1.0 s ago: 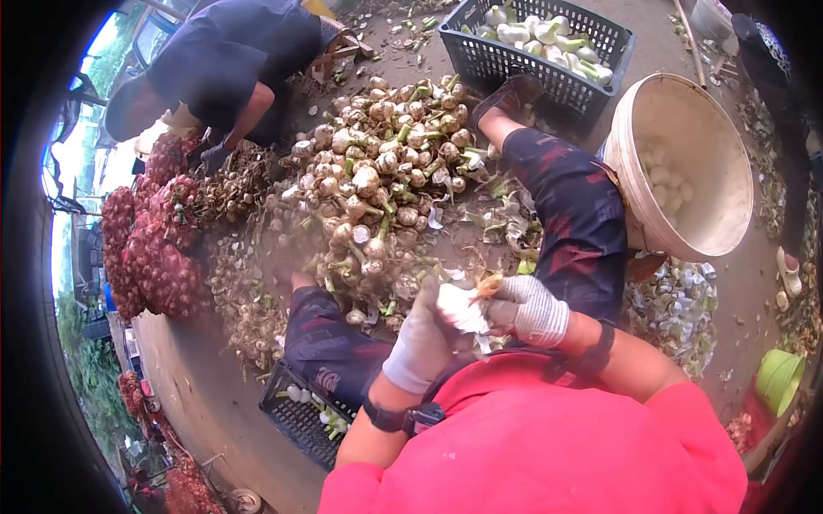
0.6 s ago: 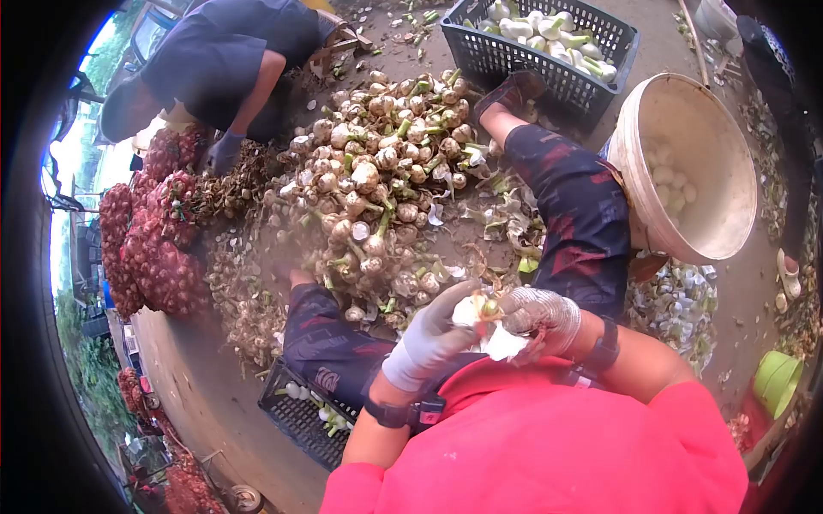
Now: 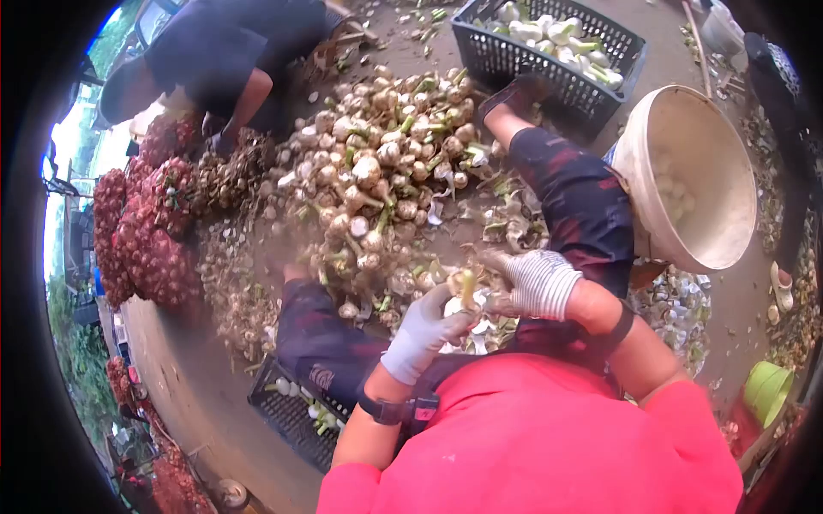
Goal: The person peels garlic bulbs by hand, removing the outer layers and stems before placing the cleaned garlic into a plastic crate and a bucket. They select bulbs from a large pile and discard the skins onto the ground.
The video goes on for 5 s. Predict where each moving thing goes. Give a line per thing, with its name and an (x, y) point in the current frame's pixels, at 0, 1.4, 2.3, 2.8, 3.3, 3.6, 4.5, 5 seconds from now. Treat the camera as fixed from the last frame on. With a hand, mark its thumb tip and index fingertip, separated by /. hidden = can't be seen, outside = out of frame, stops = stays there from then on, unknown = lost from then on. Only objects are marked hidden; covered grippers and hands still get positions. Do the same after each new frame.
white garlic bulb with green stem: (460, 301) (459, 269) (466, 299) (454, 310) (454, 302) (459, 302) (642, 181) hidden
left hand: (470, 309)/(470, 291) (452, 297)/(456, 277) (440, 321)/(444, 313) (421, 322)/(419, 316) (425, 303)/(416, 308) (437, 308)/(437, 315) (443, 273)/(449, 267) (515, 141)/(504, 130)
right hand: (507, 289)/(502, 246) (490, 288)/(493, 259) (495, 309)/(490, 289) (508, 286)/(505, 270) (491, 287)/(485, 293) (479, 297)/(471, 313) (642, 207)/(647, 158) (537, 194)/(523, 158)

